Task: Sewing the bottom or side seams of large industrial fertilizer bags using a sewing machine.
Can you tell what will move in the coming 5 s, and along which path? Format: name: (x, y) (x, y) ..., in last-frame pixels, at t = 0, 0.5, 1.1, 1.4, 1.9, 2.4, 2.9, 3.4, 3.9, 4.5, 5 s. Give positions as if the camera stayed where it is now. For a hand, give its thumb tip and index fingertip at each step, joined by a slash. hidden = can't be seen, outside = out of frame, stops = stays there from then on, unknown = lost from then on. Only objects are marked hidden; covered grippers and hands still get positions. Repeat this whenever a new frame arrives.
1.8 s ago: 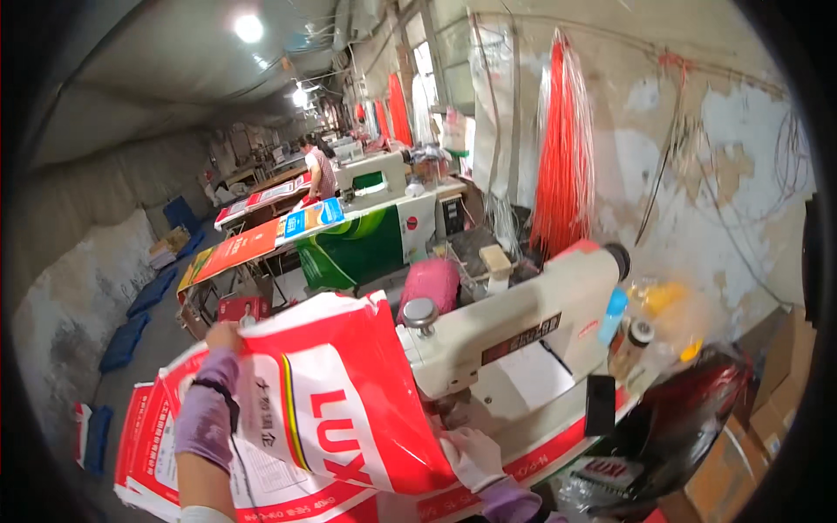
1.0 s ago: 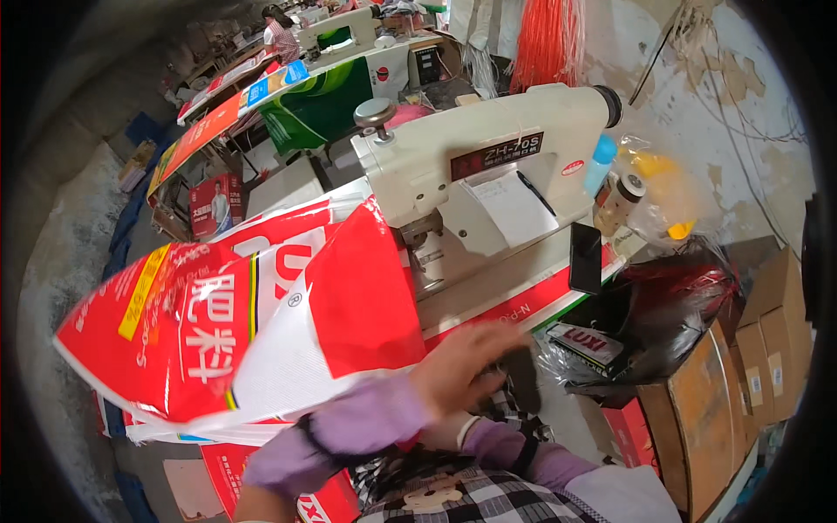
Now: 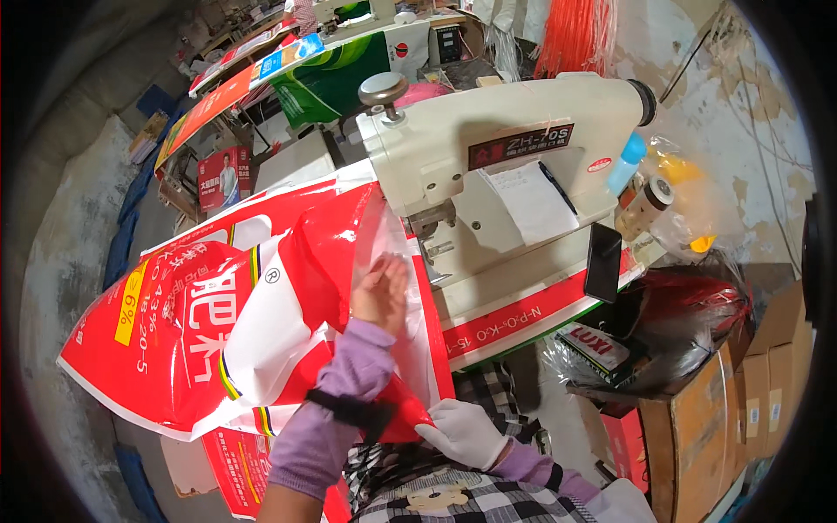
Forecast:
red and white LUXI fertilizer bag: (249, 327) (260, 286) (217, 308) (171, 394) (209, 494) (209, 481) stops
red and white LUXI fertilizer bag: (249, 222) (249, 222) (249, 222) (249, 222) (249, 222) (249, 222) (249, 222) (168, 337) (155, 344) (146, 357) (161, 364)
left hand: (381, 271)/(385, 256) (279, 423)/(269, 371) (196, 404)/(187, 396) (267, 497)/(279, 496) outside outside outside (380, 363)/(370, 360) (283, 349)/(289, 351) (320, 367)/(315, 376) (311, 377)/(301, 385)
right hand: (420, 431)/(436, 433) (440, 373)/(452, 375) (295, 427)/(317, 418) (331, 316)/(325, 273) (328, 424)/(329, 421) (337, 422)/(338, 422) (379, 432)/(376, 426) (404, 407)/(400, 398) (368, 345)/(385, 347) (316, 377)/(315, 367) (326, 391)/(328, 386)

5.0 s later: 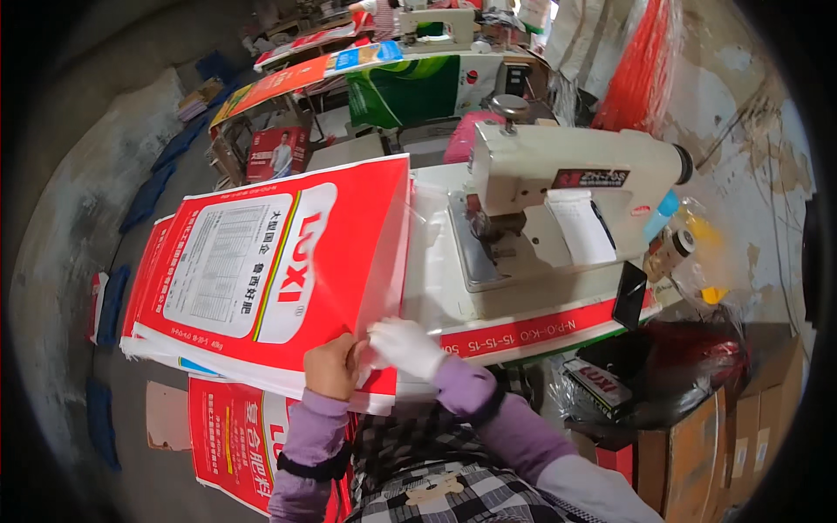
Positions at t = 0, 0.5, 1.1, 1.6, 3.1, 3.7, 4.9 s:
red and white LUXI fertilizer bag: (275, 268) (272, 320) (272, 331) (308, 314) (302, 272) (325, 266) (358, 243)
left hand: (364, 346)/(351, 353) (270, 477)/(267, 462) (257, 481)/(258, 474) (278, 179)/(287, 166) (411, 408)/(409, 414) (453, 435)/(440, 421) (427, 327)/(455, 331)
right hand: (370, 365)/(372, 361) (427, 280)/(437, 271) (428, 275)/(429, 263) (451, 368)/(444, 349) (414, 332)/(396, 323) (455, 326)/(472, 302) (477, 319)/(489, 278)

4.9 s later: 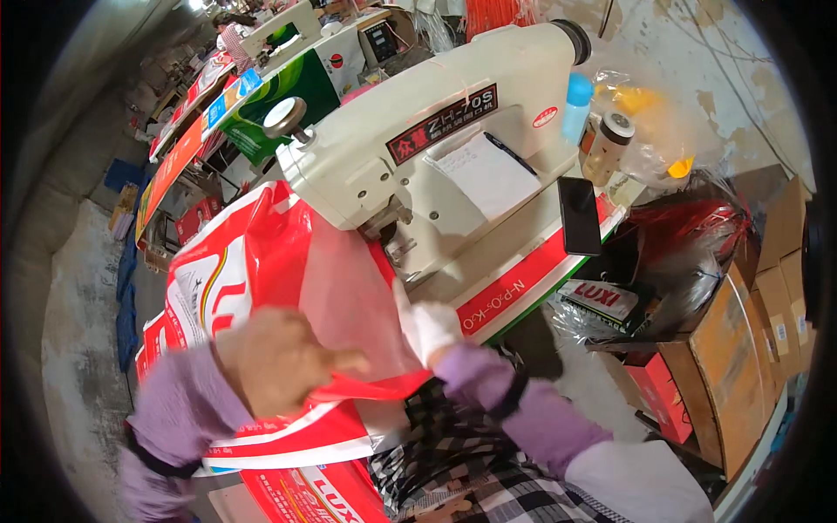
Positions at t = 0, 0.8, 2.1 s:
red and white LUXI fertilizer bag: (281, 294) (229, 270) (232, 411)
left hand: (327, 390)/(360, 379) (49, 295)/(49, 276) outside
right hand: (412, 322)/(404, 275) (368, 394)/(371, 363) (325, 355)/(308, 315)

